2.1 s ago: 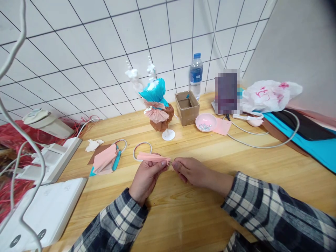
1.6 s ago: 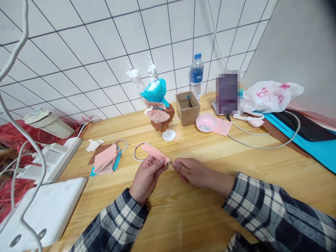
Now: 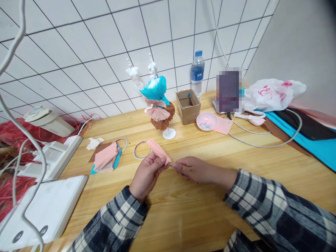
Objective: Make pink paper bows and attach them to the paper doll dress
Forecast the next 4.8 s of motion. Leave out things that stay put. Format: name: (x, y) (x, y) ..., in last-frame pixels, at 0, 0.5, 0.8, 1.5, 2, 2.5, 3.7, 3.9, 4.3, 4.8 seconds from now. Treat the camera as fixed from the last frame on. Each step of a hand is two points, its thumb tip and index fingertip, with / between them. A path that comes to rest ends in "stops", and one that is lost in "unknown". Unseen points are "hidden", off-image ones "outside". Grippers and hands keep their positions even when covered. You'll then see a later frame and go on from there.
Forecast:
folded pink paper strip: (159, 151) (157, 151) (157, 152) (159, 153) (159, 153) (153, 157) (156, 152) stops

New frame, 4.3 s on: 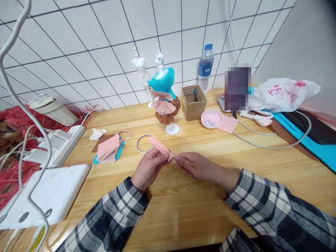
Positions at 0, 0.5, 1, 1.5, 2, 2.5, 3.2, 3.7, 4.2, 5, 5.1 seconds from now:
folded pink paper strip: (161, 147) (161, 147) (162, 146) (157, 151) (158, 151) (159, 146) (162, 146) (161, 147) (157, 149) (157, 153) (156, 153)

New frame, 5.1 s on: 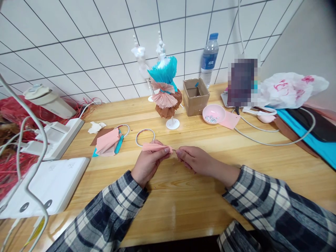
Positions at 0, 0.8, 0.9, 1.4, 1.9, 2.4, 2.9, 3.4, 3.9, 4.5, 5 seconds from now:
folded pink paper strip: (156, 147) (156, 145) (156, 145) (155, 146) (157, 147) (156, 148) (156, 144) (179, 151) (177, 150) (173, 138) (170, 144)
metal tweezers: (175, 150) (175, 151) (175, 151) (176, 149) (176, 150) (175, 150) (178, 145) (188, 143) (189, 143) (201, 134) (190, 139)
left hand: (171, 149)/(169, 149) (169, 148)/(166, 147) (169, 148)/(165, 146) (168, 147)/(164, 146) (170, 150)/(165, 146) (171, 149)/(165, 147) (169, 148)/(167, 147) (182, 160)/(179, 162) (180, 156)/(182, 156) (173, 148)/(172, 142) (175, 151)/(176, 153)
right hand: (175, 151)/(183, 163) (175, 151)/(182, 162) (175, 151)/(183, 163) (176, 150)/(182, 162) (175, 151)/(181, 162) (176, 149)/(183, 162) (179, 144)/(183, 156) (176, 152)/(182, 152) (180, 147)/(178, 149) (187, 137)/(187, 138) (179, 145)/(178, 140)

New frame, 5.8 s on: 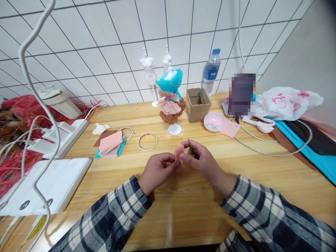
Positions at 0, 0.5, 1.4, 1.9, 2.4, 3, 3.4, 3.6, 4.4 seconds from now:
folded pink paper strip: (180, 155) (183, 163) (168, 147) (167, 150) (158, 146) (158, 148) (160, 148) (160, 148) (162, 144)
metal tweezers: (193, 149) (195, 150) (189, 150) (189, 151) (177, 153) (175, 154) (175, 155) (175, 154) (175, 158)
left hand: (183, 163)/(183, 167) (183, 168)/(183, 173) (177, 155)/(177, 157) (179, 159)/(179, 157) (170, 149)/(168, 148) (171, 150)/(171, 149) stops
right hand: (180, 155)/(180, 151) (182, 152)/(180, 148) (177, 160)/(179, 161) (178, 158)/(181, 158) (176, 157)/(180, 165) (173, 159)/(175, 163) (173, 159)/(174, 164) (174, 158)/(173, 162) (176, 156)/(178, 168)

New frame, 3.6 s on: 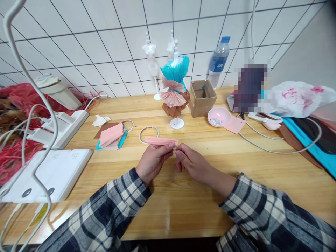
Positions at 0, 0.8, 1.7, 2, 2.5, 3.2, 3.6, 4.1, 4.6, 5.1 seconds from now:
right hand: (176, 152)/(175, 156) (178, 150)/(179, 162) (176, 152)/(182, 163) stops

